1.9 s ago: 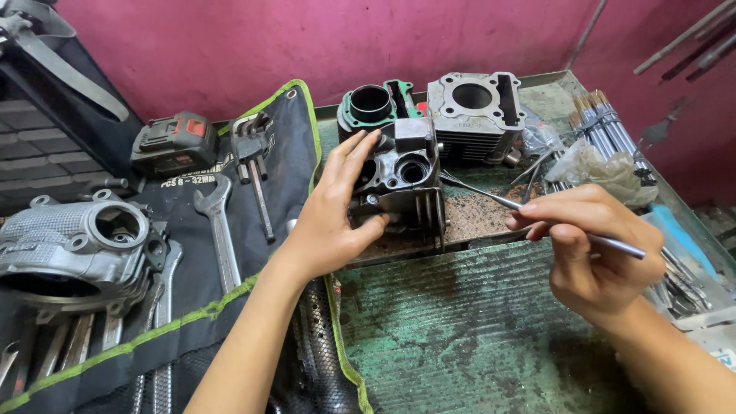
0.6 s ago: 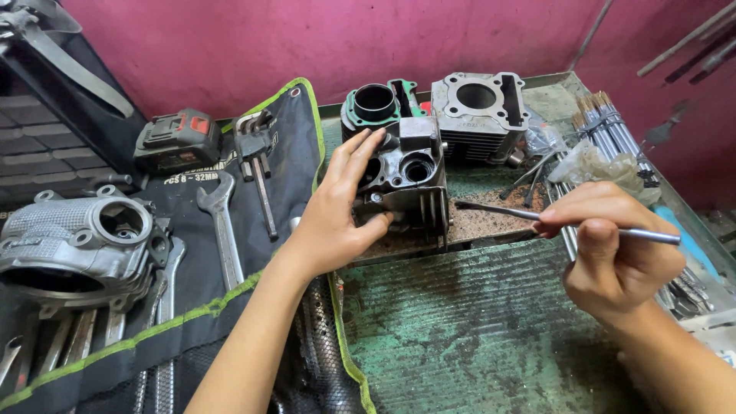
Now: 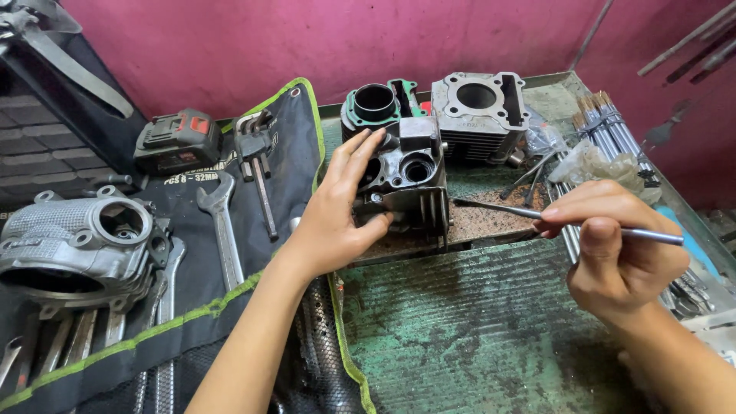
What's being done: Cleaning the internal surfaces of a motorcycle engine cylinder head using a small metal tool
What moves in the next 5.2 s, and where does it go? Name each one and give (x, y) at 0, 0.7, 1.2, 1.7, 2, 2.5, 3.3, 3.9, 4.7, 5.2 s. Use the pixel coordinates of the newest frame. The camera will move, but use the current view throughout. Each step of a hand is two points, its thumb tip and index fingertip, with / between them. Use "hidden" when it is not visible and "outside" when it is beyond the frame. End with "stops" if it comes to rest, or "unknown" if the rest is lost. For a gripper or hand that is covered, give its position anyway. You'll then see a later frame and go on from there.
thin silver-handled brush: (567, 221) (554, 206) (560, 211) (560, 209) (545, 200) (546, 200) (549, 208) (549, 208) (559, 204) (566, 207)
right hand: (601, 220)/(557, 216) (590, 216)/(549, 199) (595, 217)/(552, 208) (597, 215)/(553, 204) (578, 213)/(538, 196) (580, 211)/(539, 197) (582, 212)/(537, 205) (584, 212)/(538, 205) (596, 208)/(551, 197) (604, 207)/(555, 204)

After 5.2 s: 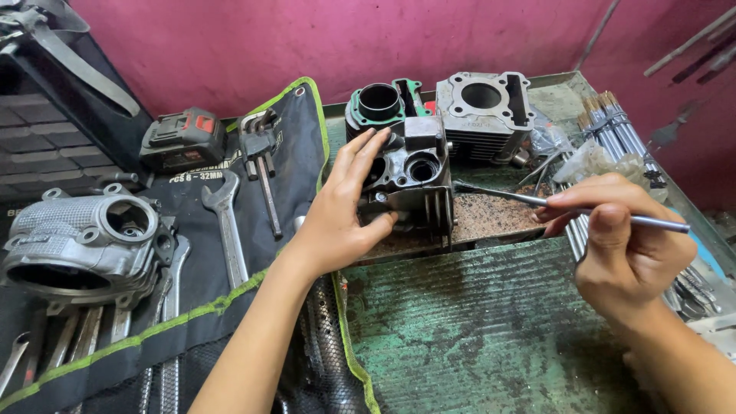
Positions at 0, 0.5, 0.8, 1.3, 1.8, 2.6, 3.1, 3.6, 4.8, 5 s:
thin silver-handled brush: (572, 207) (554, 207) (563, 199) (570, 203) (570, 203) (575, 210) (589, 192) (559, 199) (537, 219) (531, 224)
left hand: (393, 217)/(386, 132) (393, 216)/(386, 131) (394, 216)/(387, 133) (394, 216)/(387, 132) (392, 216)/(386, 133) (403, 213)/(388, 130) (451, 227)/(391, 131) (399, 229)/(398, 140) (418, 223)/(398, 140) (418, 224)/(398, 140)
right hand: (610, 207)/(560, 204) (589, 209)/(543, 205) (603, 207)/(557, 195) (611, 206)/(559, 200) (605, 206)/(556, 200) (609, 199)/(562, 207) (626, 194)/(579, 187) (587, 199)/(550, 193) (549, 222)/(534, 213) (541, 227)/(527, 219)

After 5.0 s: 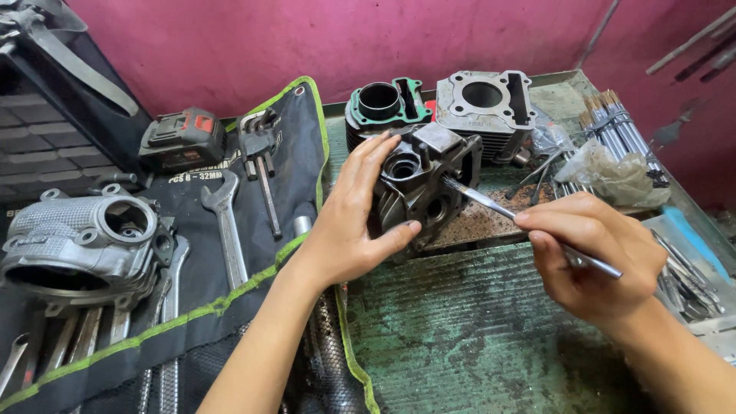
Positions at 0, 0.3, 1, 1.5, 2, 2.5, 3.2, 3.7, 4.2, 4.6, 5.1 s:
thin silver-handled brush: (532, 225) (527, 234) (523, 232) (530, 225) (525, 225) (532, 218) (538, 209) (536, 215) (537, 214) (530, 215) (538, 212)
right hand: (543, 228)/(528, 220) (530, 238)/(516, 227) (520, 245)/(513, 226) (536, 234)/(523, 219) (529, 229)/(512, 221) (533, 228)/(522, 211) (543, 210)/(539, 202) (533, 211)/(538, 205) (529, 220)/(543, 214) (522, 216)/(530, 209) (527, 216)/(544, 209)

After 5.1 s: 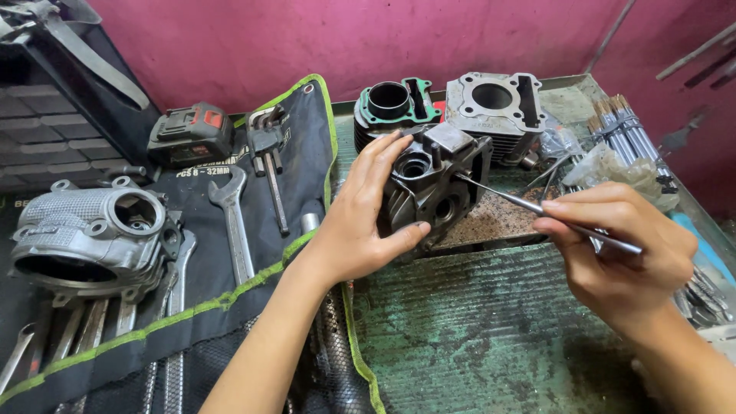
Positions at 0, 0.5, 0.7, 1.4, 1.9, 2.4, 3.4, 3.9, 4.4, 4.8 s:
thin silver-handled brush: (549, 213) (546, 220) (546, 213) (538, 216) (542, 209) (559, 196) (566, 195) (531, 205) (531, 211) (512, 215)
right hand: (537, 217)/(555, 211) (535, 219)/(555, 217) (534, 214)/(553, 209) (525, 217)/(545, 210) (529, 209)/(542, 201) (560, 186)/(556, 183) (577, 181)/(565, 187) (520, 208)/(519, 196) (522, 215)/(520, 200) (503, 220)/(494, 207)

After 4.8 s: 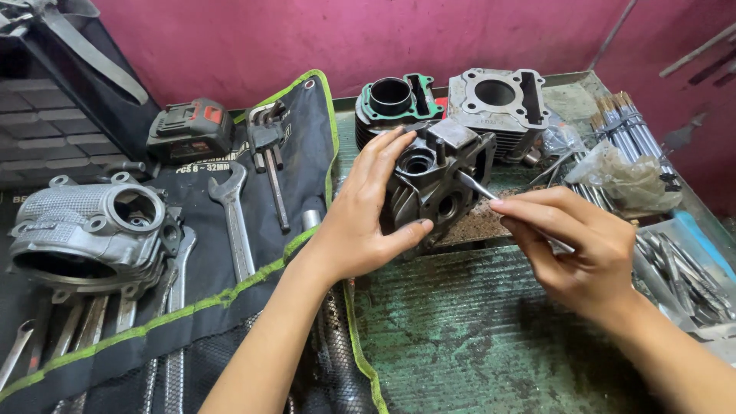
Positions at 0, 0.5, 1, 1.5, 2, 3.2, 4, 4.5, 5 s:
thin silver-handled brush: (515, 213) (513, 211) (520, 203) (513, 210) (534, 206) (560, 222) (522, 241) stops
right hand: (505, 217)/(497, 204) (505, 220)/(515, 201) (517, 212)/(520, 196) (508, 223)/(506, 204) (542, 213)/(537, 202) (587, 240)/(572, 224) (530, 270)/(517, 250) stops

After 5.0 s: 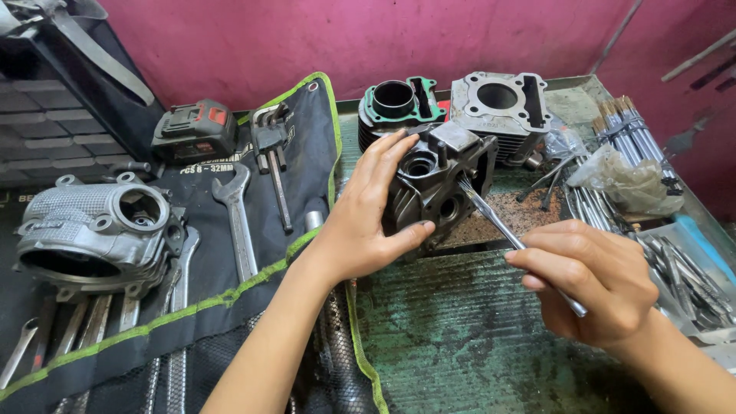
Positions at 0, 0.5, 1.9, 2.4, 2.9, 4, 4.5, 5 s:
thin silver-handled brush: (522, 246) (519, 250) (552, 219) (553, 219) (570, 193) (535, 238) (529, 241) (525, 245)
right hand: (530, 277)/(513, 255) (526, 283)/(507, 260) (573, 232)/(552, 216) (570, 235)/(554, 218) (602, 197)/(584, 189) (535, 253)/(541, 235) (540, 263)/(525, 242) (540, 275)/(517, 248)

